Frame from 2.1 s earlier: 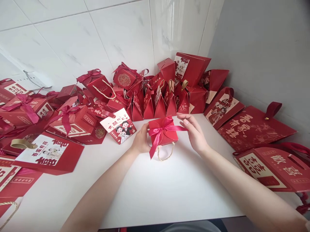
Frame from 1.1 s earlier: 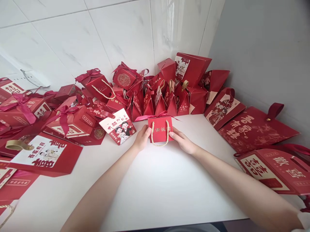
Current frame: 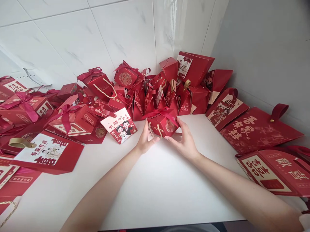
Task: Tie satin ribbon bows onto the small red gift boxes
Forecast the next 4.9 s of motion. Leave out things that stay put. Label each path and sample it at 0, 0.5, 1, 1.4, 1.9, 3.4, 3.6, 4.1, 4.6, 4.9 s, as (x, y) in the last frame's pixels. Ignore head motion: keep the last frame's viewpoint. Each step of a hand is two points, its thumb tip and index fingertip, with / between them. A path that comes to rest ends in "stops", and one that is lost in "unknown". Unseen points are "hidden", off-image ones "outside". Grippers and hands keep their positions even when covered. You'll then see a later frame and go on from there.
small red gift box with satin bow and gold rope handles: (162, 124) (156, 126) (156, 126) (156, 126) (156, 126) (159, 125) (162, 125) (161, 126) stops
left hand: (158, 137)/(149, 117) (148, 126)/(151, 119) (145, 125)/(150, 118) (146, 125)/(150, 118) (146, 125)/(150, 118) (145, 122)/(156, 123) (151, 124)/(157, 124) (150, 129)/(158, 122) (152, 130)/(157, 123) (154, 133)/(157, 122)
right hand: (167, 137)/(177, 118) (167, 137)/(166, 126) (167, 137)/(163, 127) (167, 137)/(163, 127) (167, 136)/(163, 127) (166, 139)/(166, 128) (166, 139)/(170, 124) (170, 139)/(171, 122) stops

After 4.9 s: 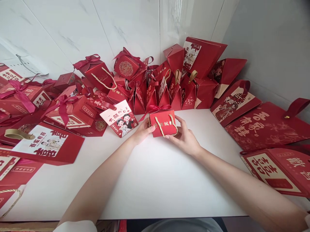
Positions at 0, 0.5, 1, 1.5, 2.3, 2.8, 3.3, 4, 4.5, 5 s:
small red gift box with satin bow and gold rope handles: (162, 122) (156, 117) (158, 118) (159, 118) (155, 116) (155, 116) (166, 114) (166, 119) (166, 118) (166, 120)
left hand: (155, 127)/(158, 116) (155, 125)/(148, 109) (157, 127)/(149, 110) (158, 129)/(150, 112) (136, 115)/(155, 116) (139, 113)/(157, 117) (155, 123)/(161, 123) (156, 128)/(153, 114) (143, 120)/(150, 113) (139, 112)/(139, 109)
right hand: (166, 136)/(174, 116) (173, 126)/(176, 122) (169, 130)/(172, 134) (166, 136)/(171, 130) (172, 130)/(175, 119) (173, 130)/(172, 121) (174, 126)/(176, 114) (178, 123)/(172, 122) (178, 120)/(177, 120) (201, 109)/(203, 108)

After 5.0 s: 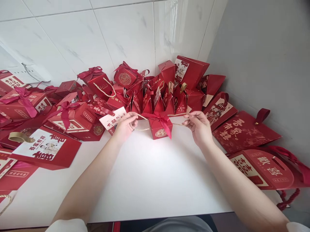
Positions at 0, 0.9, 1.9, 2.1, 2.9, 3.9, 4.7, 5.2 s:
small red gift box with satin bow and gold rope handles: (160, 126) (163, 126) (159, 133) (159, 132) (158, 133) stops
left hand: (136, 118)/(137, 116) (132, 130)/(136, 124) (157, 138)/(149, 138) (156, 138)/(150, 137) (156, 136)/(151, 142) (152, 132)/(149, 123) (145, 121)/(144, 119) (146, 125)/(144, 120)
right hand: (190, 117)/(191, 116) (183, 132)/(185, 115) (169, 142)/(168, 121) (170, 142)/(167, 121) (170, 129)/(168, 119) (171, 129)/(169, 120) (169, 129)/(162, 118) (168, 134)/(162, 122)

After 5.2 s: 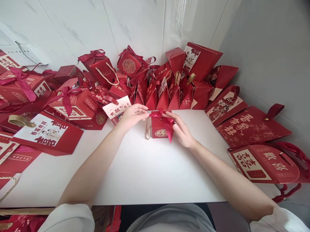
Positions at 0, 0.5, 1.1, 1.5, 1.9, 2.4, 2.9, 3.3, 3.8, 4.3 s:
left hand: (150, 115)/(148, 110) (147, 122)/(151, 116) (144, 132)/(151, 128) (177, 139)/(169, 148) (160, 129)/(152, 136) (145, 126)/(140, 130) (137, 116)/(141, 112) (169, 130)/(165, 114) (164, 135)/(153, 115) (150, 137)/(143, 121)
right hand: (173, 125)/(167, 113) (172, 126)/(165, 115) (171, 127)/(164, 117) (173, 127)/(164, 117) (173, 128)/(164, 118) (171, 129)/(163, 123) (171, 129)/(163, 124) (171, 129)/(163, 124) (171, 130)/(165, 120) (166, 136)/(175, 107)

